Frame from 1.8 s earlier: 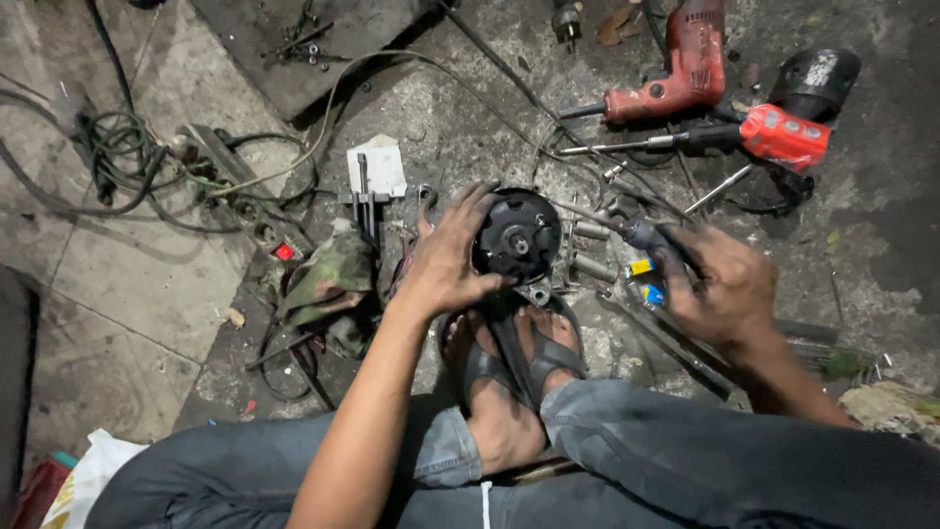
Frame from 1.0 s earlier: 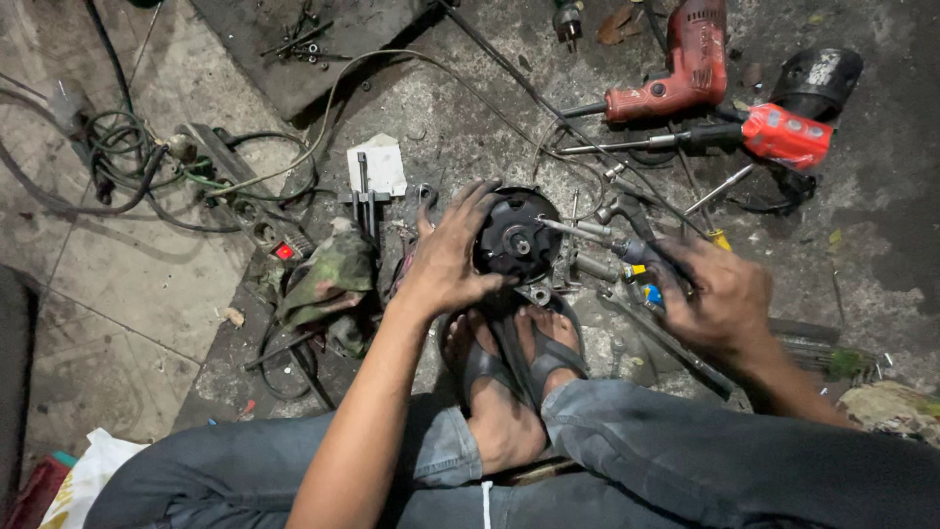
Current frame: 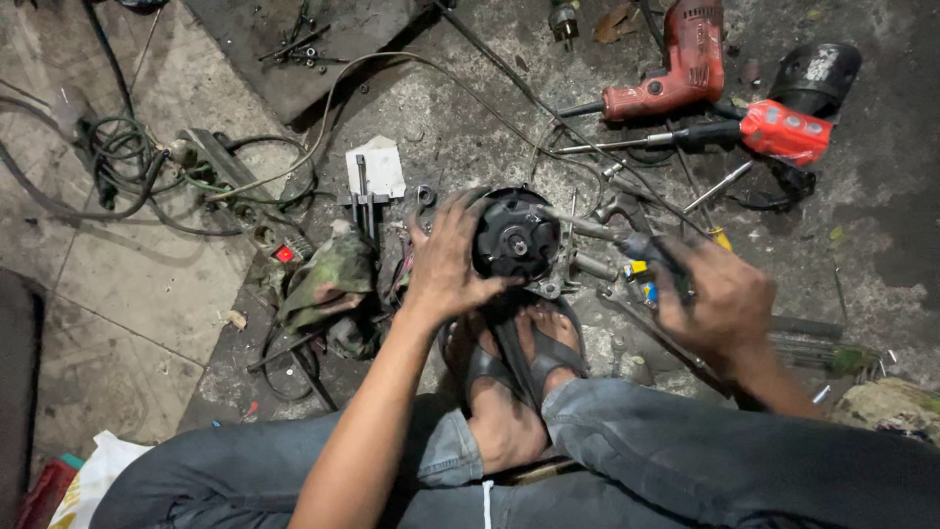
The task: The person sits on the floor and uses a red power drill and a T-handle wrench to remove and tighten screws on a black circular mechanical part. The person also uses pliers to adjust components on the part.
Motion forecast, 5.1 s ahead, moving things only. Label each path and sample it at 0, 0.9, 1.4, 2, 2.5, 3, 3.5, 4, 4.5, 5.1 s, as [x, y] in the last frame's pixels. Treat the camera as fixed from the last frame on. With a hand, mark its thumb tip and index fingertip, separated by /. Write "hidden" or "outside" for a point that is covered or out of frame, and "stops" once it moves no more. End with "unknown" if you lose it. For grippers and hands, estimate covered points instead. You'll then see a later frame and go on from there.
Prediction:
soldering iron with dark blue handle: [634, 244] [654, 254] [658, 254] [650, 255] [623, 273] [616, 266] stops
thin piece of solder wire: hidden hidden hidden [417, 212] [417, 212] [417, 212] [417, 212] [416, 203] [445, 197] [504, 215]
left hand: [518, 290]/[488, 197] [510, 291]/[494, 195] [529, 295]/[482, 196] [547, 269]/[457, 218] [528, 278]/[465, 208] [531, 277]/[468, 219] [538, 276]/[469, 215] [403, 197]/[387, 180] [433, 206]/[428, 207] [483, 218]/[474, 209]
right hand: [658, 266]/[669, 243] [674, 274]/[680, 255] [678, 273]/[683, 254] [666, 281]/[674, 256] [643, 298]/[651, 267] [633, 292]/[643, 265] stops

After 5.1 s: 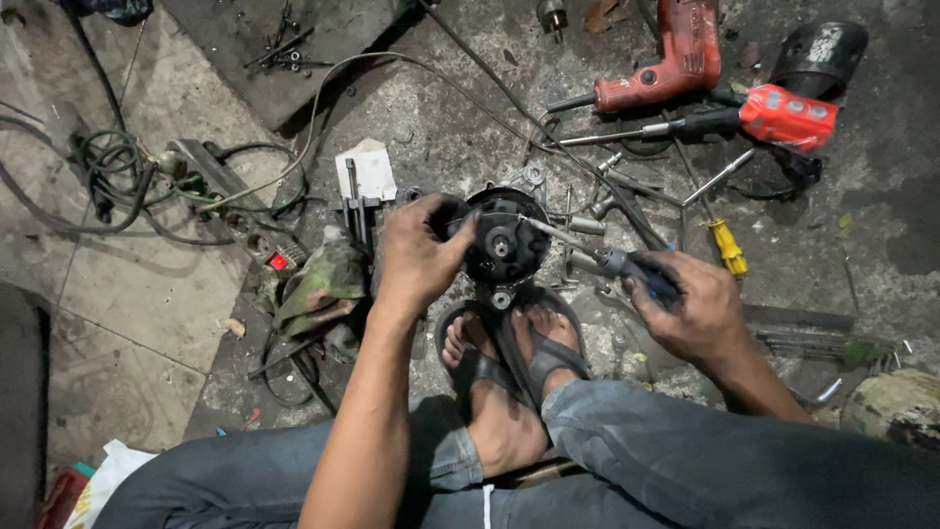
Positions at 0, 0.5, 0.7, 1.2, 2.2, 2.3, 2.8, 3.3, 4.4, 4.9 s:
soldering iron with dark blue handle: [611, 260] [619, 259] [617, 260] [611, 262] [633, 227] [632, 225] [639, 214] [633, 210] [644, 218] [643, 239]
left hand: [475, 219]/[466, 210] [478, 221]/[466, 213] [479, 225]/[468, 215] [478, 225]/[468, 218] [526, 283]/[462, 217] [525, 285]/[461, 218] [509, 289]/[473, 205] stops
right hand: [634, 287]/[643, 258] [642, 285]/[649, 254] [637, 288]/[646, 254] [634, 286]/[641, 258] [667, 243]/[656, 221] [663, 236]/[654, 218] [676, 225]/[658, 194] [663, 216]/[645, 194] [676, 232]/[660, 201] [681, 272]/[671, 222]

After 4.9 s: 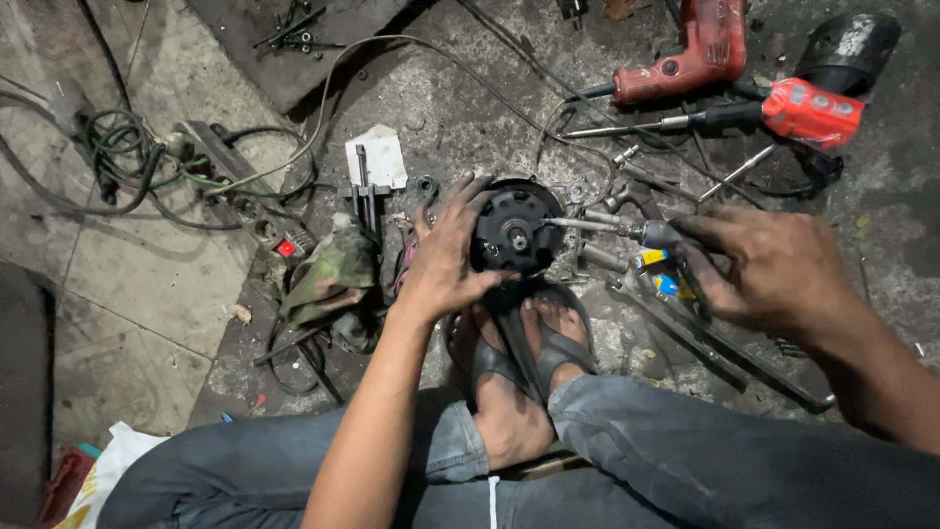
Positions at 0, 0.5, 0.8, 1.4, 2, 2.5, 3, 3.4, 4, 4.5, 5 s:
soldering iron with dark blue handle: [656, 234] [659, 240] [657, 222] [639, 191] [641, 180] [645, 231] [649, 249] [654, 249] [651, 242] [651, 237] [622, 228]
right hand: [695, 268]/[686, 217] [698, 265]/[691, 231] [693, 238]/[675, 211] [669, 196]/[651, 170] [701, 192]/[677, 151] [697, 271]/[675, 205] [690, 288]/[684, 243] [685, 281]/[687, 244] [679, 277]/[684, 233] [677, 273]/[690, 229] [702, 247]/[690, 227]

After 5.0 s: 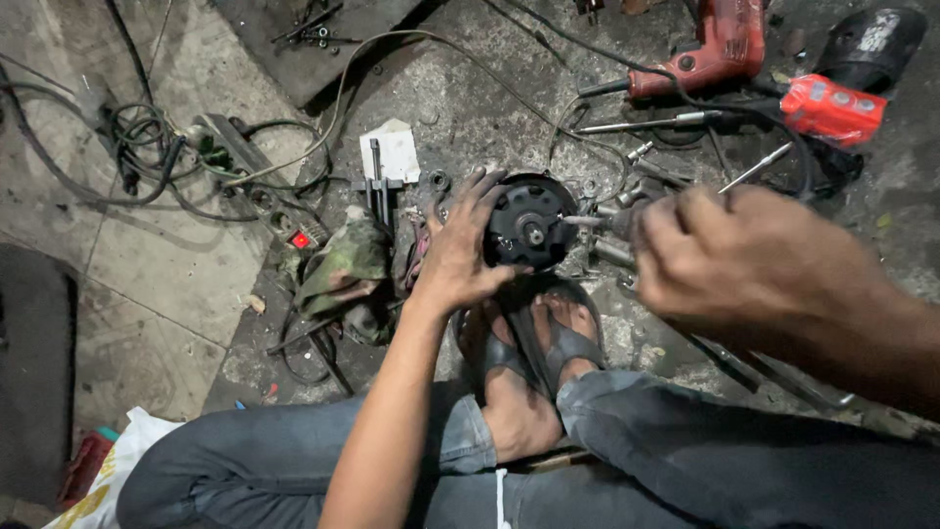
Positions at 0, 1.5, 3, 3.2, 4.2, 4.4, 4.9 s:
soldering iron with dark blue handle: [634, 225] [671, 240] [653, 256] [650, 260] [650, 261] [650, 262] [654, 254]
right hand: [716, 244]/[704, 225] [705, 264]/[706, 231] [686, 275]/[688, 255] [675, 279]/[679, 259] [673, 286]/[682, 260] [669, 288]/[681, 262] [680, 280]/[684, 258]

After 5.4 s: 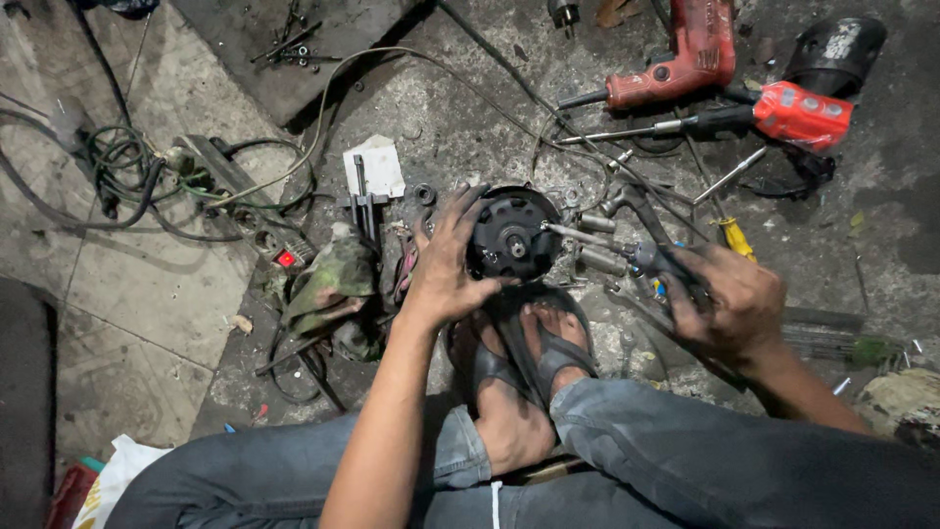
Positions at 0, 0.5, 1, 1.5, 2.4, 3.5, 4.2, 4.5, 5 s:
soldering iron with dark blue handle: [645, 254] [649, 255] [644, 249] [636, 255] [640, 251] [636, 244] [628, 239] stops
right hand: [667, 281]/[675, 252] [674, 278]/[682, 249] [670, 275]/[676, 246] [661, 274]/[660, 249] [668, 274]/[673, 251] [670, 267]/[669, 237] [653, 255]/[649, 230] [656, 254]/[651, 229] [666, 255]/[658, 228]

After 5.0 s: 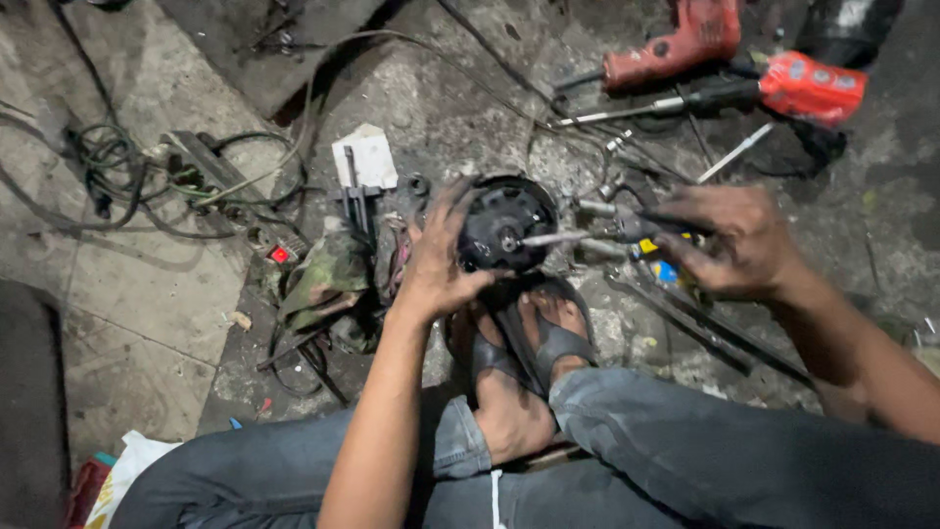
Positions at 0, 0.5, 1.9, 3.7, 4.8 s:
soldering iron with dark blue handle: [629, 226] [751, 189] [798, 225] stops
left hand: [504, 280]/[476, 191] [508, 283]/[480, 194] [505, 278]/[473, 188] [477, 108]/[487, 96] unknown
right hand: [668, 240]/[660, 213] [773, 211]/[773, 199] [772, 231]/[787, 242] outside outside

